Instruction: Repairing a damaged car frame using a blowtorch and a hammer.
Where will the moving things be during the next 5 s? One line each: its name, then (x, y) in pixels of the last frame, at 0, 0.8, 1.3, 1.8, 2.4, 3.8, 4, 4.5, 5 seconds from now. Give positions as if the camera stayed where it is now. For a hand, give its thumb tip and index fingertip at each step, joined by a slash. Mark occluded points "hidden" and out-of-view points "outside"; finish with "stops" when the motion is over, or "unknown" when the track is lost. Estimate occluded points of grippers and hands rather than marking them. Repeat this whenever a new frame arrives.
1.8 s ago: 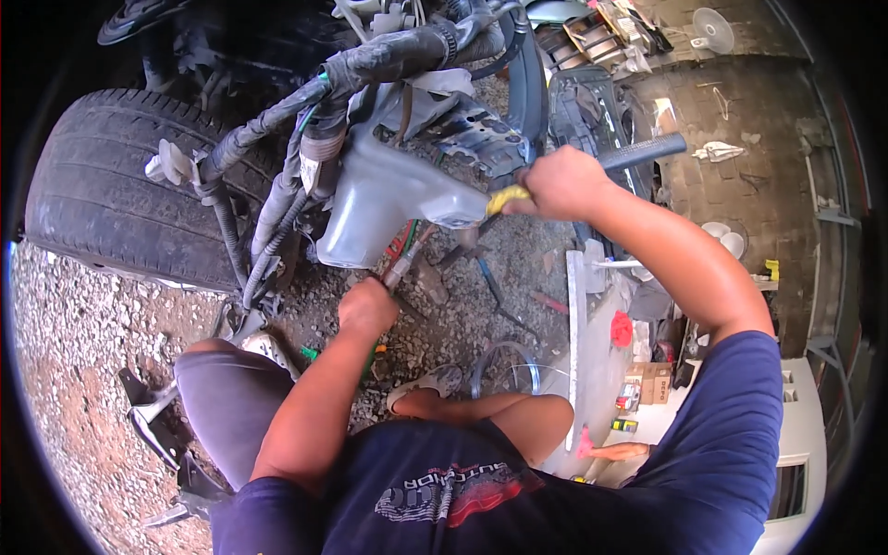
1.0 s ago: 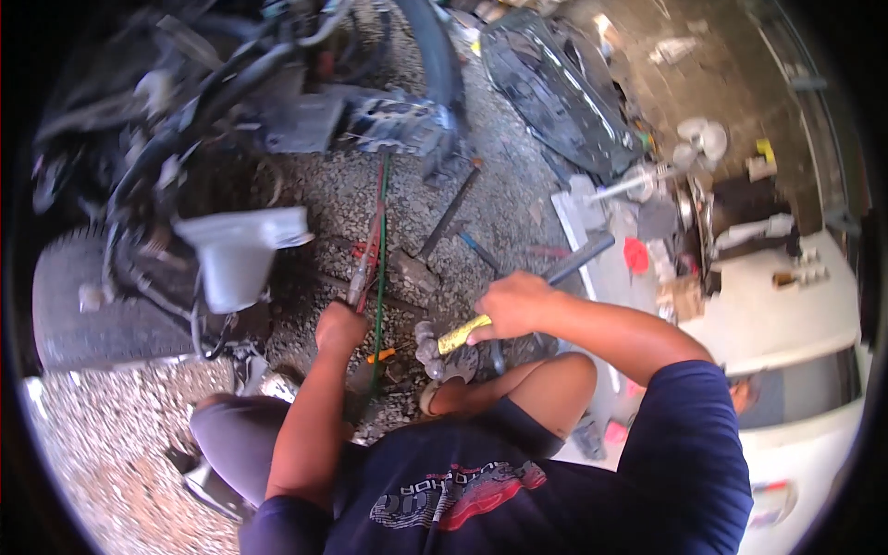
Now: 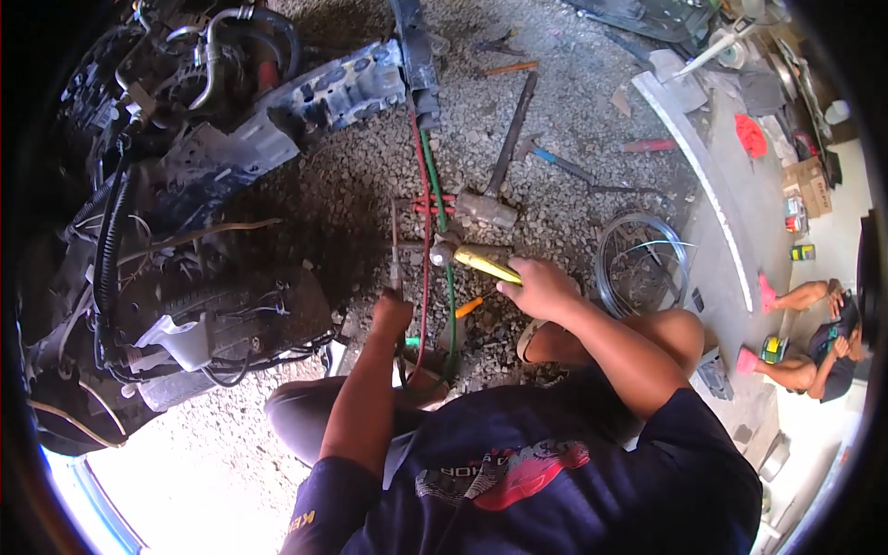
yellow-handled ball-peen hammer: (502, 271) (565, 297) (562, 296) (565, 308) (565, 316) (567, 286) (571, 283) (575, 282) (504, 319)
blowtorch with red and green hoses: (395, 275) (356, 275) (372, 292) (372, 292) (372, 292) hidden hidden hidden hidden
long steel chisel: (627, 190) (627, 190) (627, 190) (627, 190) (623, 191) (365, 255) (346, 232) (373, 184) (398, 163)
left hand: (404, 304)/(389, 294) (364, 297)/(357, 283) (461, 301)/(457, 293) (467, 309)/(468, 297) (440, 335)/(436, 316) (379, 251)/(385, 253) (352, 206)/(361, 206) (372, 152)/(377, 165) (387, 130)/(390, 141)
right hand: (502, 287)/(510, 268) (555, 300)/(560, 299) (554, 307)/(559, 308) (552, 309)/(556, 309) (574, 208)/(590, 193) (544, 293)/(555, 257) (560, 303)/(571, 284) (553, 323)/(572, 300) (452, 380)/(495, 347)

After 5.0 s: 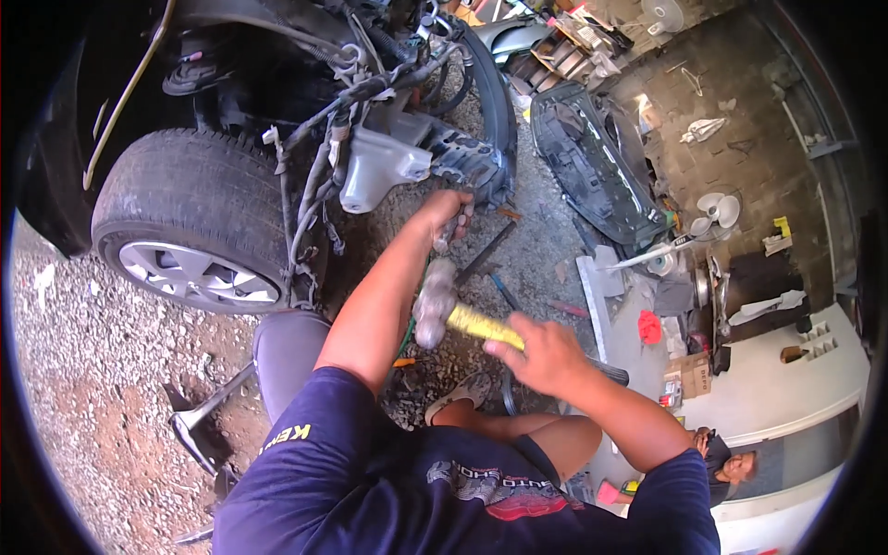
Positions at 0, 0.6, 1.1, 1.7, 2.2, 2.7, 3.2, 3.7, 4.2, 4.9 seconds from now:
yellow-handled ball-peen hammer: (506, 334) (514, 323) (475, 416) (531, 359) (525, 380) (498, 410) (507, 341) (511, 396) (479, 396) (477, 402)
long steel chisel: (452, 219) (456, 215) (450, 225) (439, 229) (445, 230) (455, 227) (456, 233) (442, 232) (471, 232) (474, 235)
left hand: (470, 196)/(468, 203) (473, 195)/(468, 201) (465, 205)/(460, 212) (456, 208)/(452, 217) (464, 203)/(461, 208) (472, 199)/(470, 204) (474, 202)/(469, 212) (452, 213)/(447, 217) (432, 214)/(428, 221) (440, 237)/(439, 238)
right hand: (488, 346)/(517, 335) (491, 327)/(521, 325) (465, 441)/(497, 405) (516, 365)/(544, 360) (511, 389)/(536, 381) (498, 430)/(532, 392) (488, 351)/(519, 341) (497, 402)/(519, 397) (457, 403)/(470, 394) (454, 412)/(463, 410)

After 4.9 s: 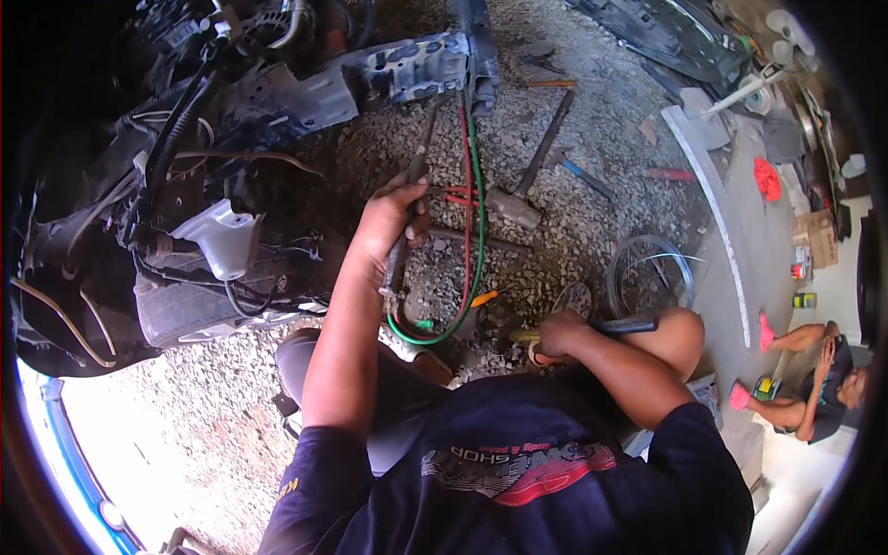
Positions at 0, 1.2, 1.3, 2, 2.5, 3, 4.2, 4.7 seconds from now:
yellow-handled ball-peen hammer: (566, 332) (573, 329) (573, 329) (569, 321) (595, 243) (567, 241) stops
blowtorch with red and green hoses: (408, 285) (408, 285) (408, 285) (408, 285) (408, 285) (408, 285) (392, 253) (484, 230)
long steel chisel: (413, 191) (413, 194) (413, 194) (420, 227) (433, 239) (476, 262) (540, 234) (540, 234)
left hand: (422, 183)/(424, 183) (425, 187)/(425, 186) (425, 187)/(425, 186) (434, 228)/(428, 225) (437, 247)/(431, 236) (474, 277)/(469, 267) (397, 262)/(381, 257) (492, 246)/(473, 260)
right hand: (540, 349)/(554, 342) (549, 348)/(561, 337) (548, 349)/(561, 337) (561, 332)/(563, 323) (590, 277)/(601, 251) (537, 345)/(536, 329) (560, 364)/(556, 343) (508, 329)/(516, 289)

